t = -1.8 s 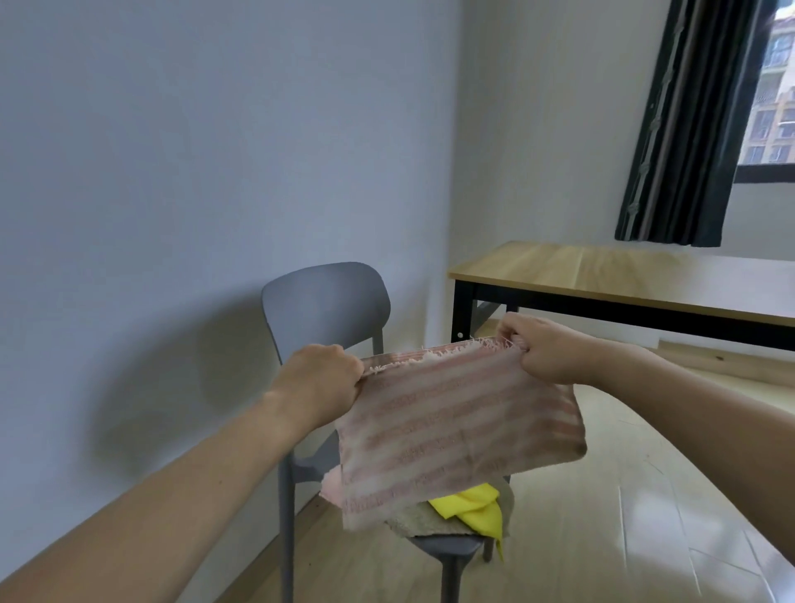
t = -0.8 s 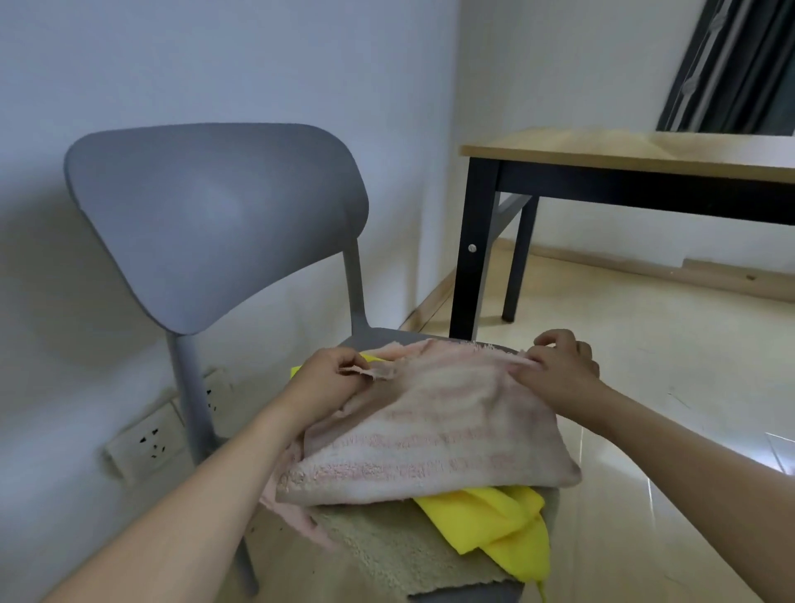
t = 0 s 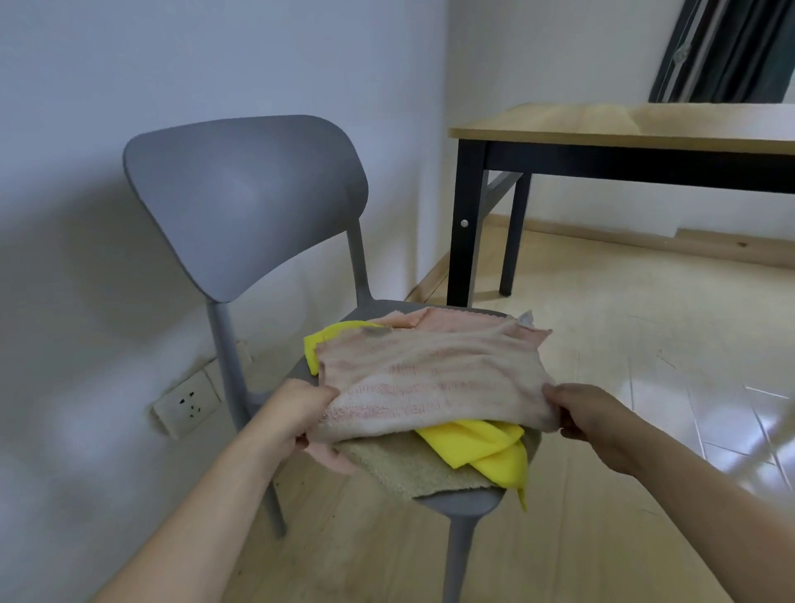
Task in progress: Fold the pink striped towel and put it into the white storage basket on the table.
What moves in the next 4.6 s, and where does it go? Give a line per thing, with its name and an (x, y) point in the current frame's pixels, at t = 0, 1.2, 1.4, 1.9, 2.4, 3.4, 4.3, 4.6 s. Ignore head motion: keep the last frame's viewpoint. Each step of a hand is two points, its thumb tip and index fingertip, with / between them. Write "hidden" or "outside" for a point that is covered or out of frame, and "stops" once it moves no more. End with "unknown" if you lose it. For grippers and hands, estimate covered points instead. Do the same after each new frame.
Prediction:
pink striped towel: (431, 379) (429, 370) (435, 404) (514, 433) (507, 393) (503, 345) (513, 311) (467, 327)
left hand: (334, 396)/(332, 403) (314, 365)/(310, 367) (312, 413)/(297, 414) (553, 356)/(560, 352) (512, 473)/(485, 398) (381, 124)/(401, 176) (398, 178)/(415, 180) (414, 205)/(421, 210)
right hand: (543, 386)/(541, 406) (561, 389)/(576, 389) (560, 439)/(562, 445) (587, 406)/(543, 439) (576, 420)/(561, 399) (569, 91)/(522, 143) (554, 56)/(522, 50) (557, 174)/(525, 168)

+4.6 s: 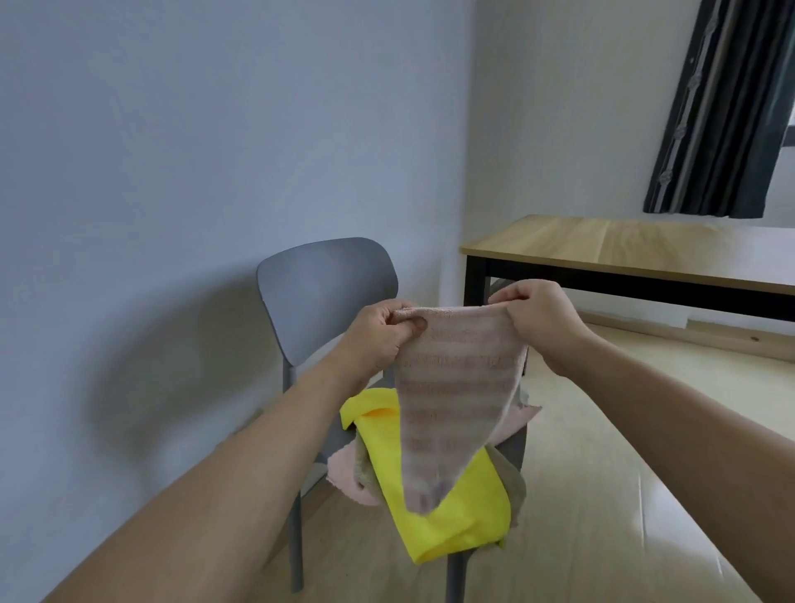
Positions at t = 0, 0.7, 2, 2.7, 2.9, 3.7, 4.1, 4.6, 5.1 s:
pink striped towel: (453, 392) (453, 485) (455, 424) (467, 444) (497, 438) (529, 262) outside outside outside
left hand: (425, 319)/(428, 322) (414, 475)/(416, 477) (416, 423)/(420, 415) (413, 428)/(433, 437) (434, 408)/(446, 412) (519, 251)/(509, 273) outside/(633, 21) outside outside
right hand: (507, 305)/(488, 301) (501, 481)/(496, 493) (484, 427)/(483, 428) (497, 435)/(484, 430) (532, 410)/(507, 398) (533, 225)/(525, 274) outside/(639, 57) outside outside

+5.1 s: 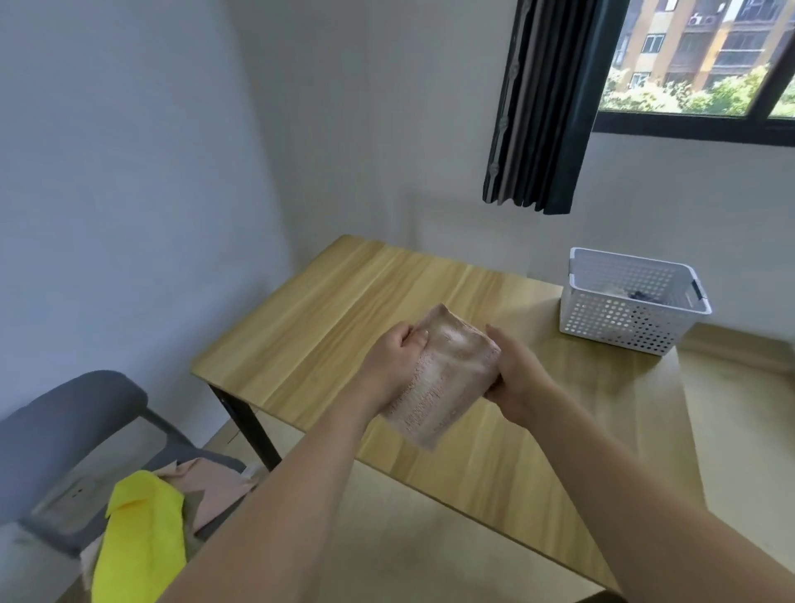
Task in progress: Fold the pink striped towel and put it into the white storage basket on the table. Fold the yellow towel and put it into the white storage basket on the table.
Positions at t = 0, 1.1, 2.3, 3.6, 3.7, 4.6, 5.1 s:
pink striped towel: (442, 375) (739, 315) (668, 297) (757, 284) (757, 284) hidden hidden
left hand: (426, 327)/(421, 349) (670, 295)/(667, 308) (641, 296)/(637, 302) (589, 336)/(561, 314) (567, 348)/(539, 325) (96, 497)/(94, 466) outside
right hand: (480, 328)/(460, 342) (716, 299)/(705, 301) (667, 285)/(655, 289) (635, 321)/(610, 296) (615, 332)/(589, 305) (177, 470)/(178, 427) (48, 458)/(69, 427)

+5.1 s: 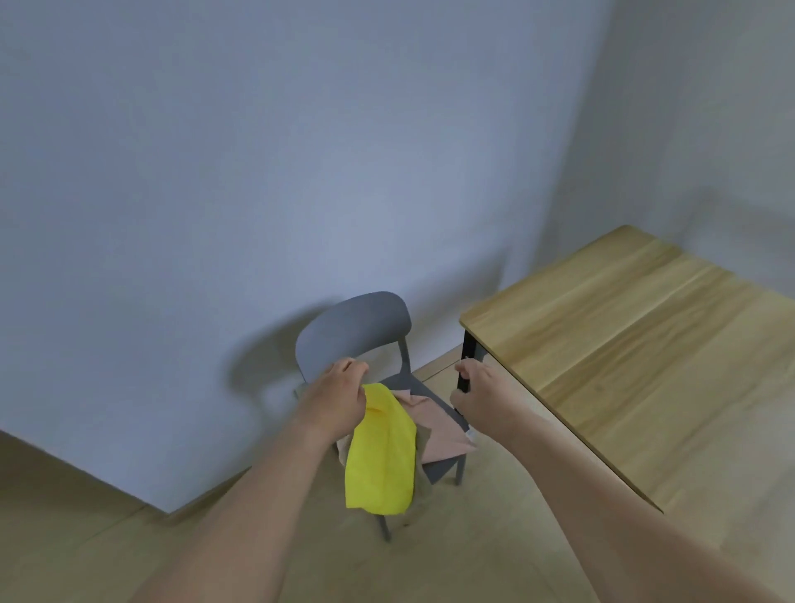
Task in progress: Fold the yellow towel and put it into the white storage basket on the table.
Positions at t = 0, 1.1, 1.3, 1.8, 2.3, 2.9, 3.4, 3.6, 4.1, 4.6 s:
yellow towel: (380, 451) (380, 453) (375, 463) (323, 503) (283, 502) (274, 522) (242, 534) (245, 535) (236, 554) (229, 576)
left hand: (355, 387)/(366, 369) (368, 399)/(368, 401) (363, 396)/(363, 394) (334, 414)/(338, 417) (291, 408)/(284, 418) (283, 466)/(263, 475) (259, 433)/(255, 442) (269, 436)/(277, 457) (275, 442)/(272, 442) (273, 485)/(263, 480)
right hand: (456, 390)/(458, 363) (391, 412)/(384, 412) (386, 415)/(388, 414) (367, 443)/(351, 458) (368, 449)/(374, 442) (391, 440)/(388, 450) (348, 444)/(348, 433) (344, 437)/(332, 442) (297, 462)/(302, 440) (280, 474)/(311, 467)

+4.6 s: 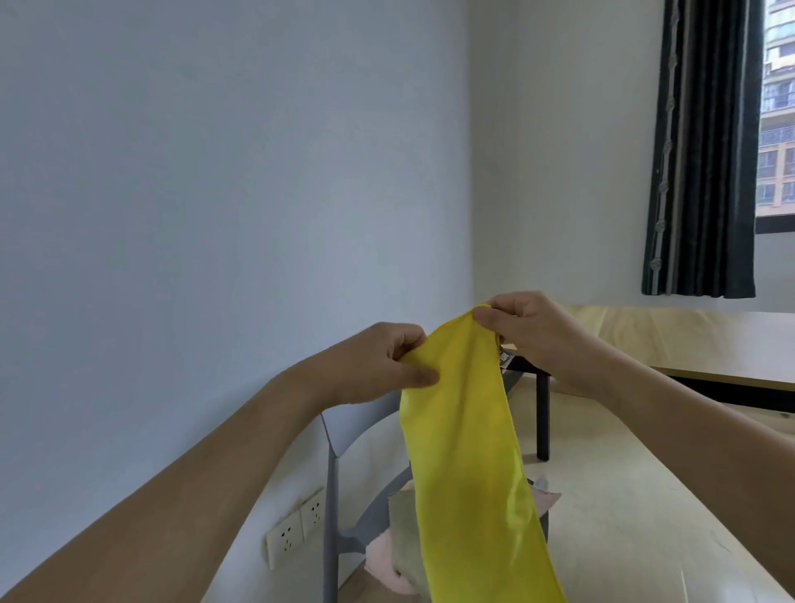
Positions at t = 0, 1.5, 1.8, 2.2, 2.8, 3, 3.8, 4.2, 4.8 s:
yellow towel: (472, 472) (467, 448) (465, 374) (494, 567) (479, 558) (477, 558) (477, 563) (478, 566) (482, 572)
left hand: (440, 374)/(421, 375) (419, 316)/(425, 321) (422, 299)/(426, 305) (458, 524)/(463, 529) (437, 499)/(451, 496) (435, 503)/(448, 495) (441, 517)/(454, 503) (442, 514)/(455, 520) (443, 513)/(444, 525)
right hand: (467, 309)/(480, 340) (507, 318)/(504, 320) (511, 306)/(510, 304) (539, 539)/(536, 536) (499, 490)/(502, 495) (491, 489)/(492, 492) (482, 498)/(483, 488) (485, 504)/(484, 504) (490, 511)/(492, 517)

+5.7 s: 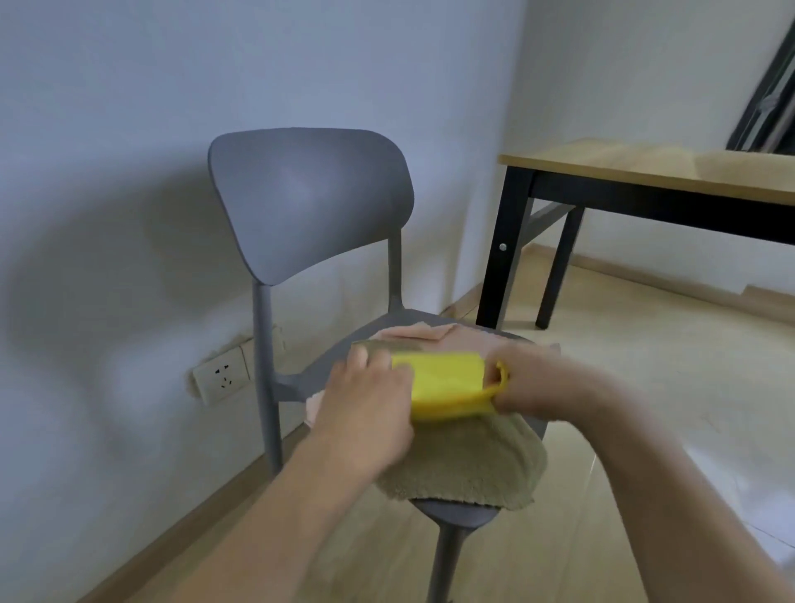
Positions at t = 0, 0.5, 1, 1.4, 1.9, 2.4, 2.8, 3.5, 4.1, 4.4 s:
yellow towel: (445, 383) (447, 410) (445, 399) (445, 385) (437, 398) (441, 400) (446, 389) outside outside outside
left hand: (394, 393)/(408, 380) (405, 403)/(402, 395) (391, 381)/(391, 372) (410, 354)/(421, 343) (396, 364)/(415, 362) (409, 365)/(406, 368) (408, 356)/(408, 374) outside outside outside
right hand: (499, 399)/(492, 394) (502, 393)/(508, 396) (480, 374)/(474, 352) (482, 362)/(472, 354) (469, 357)/(472, 370) (454, 348)/(477, 359) (447, 349)/(464, 361) outside outside outside

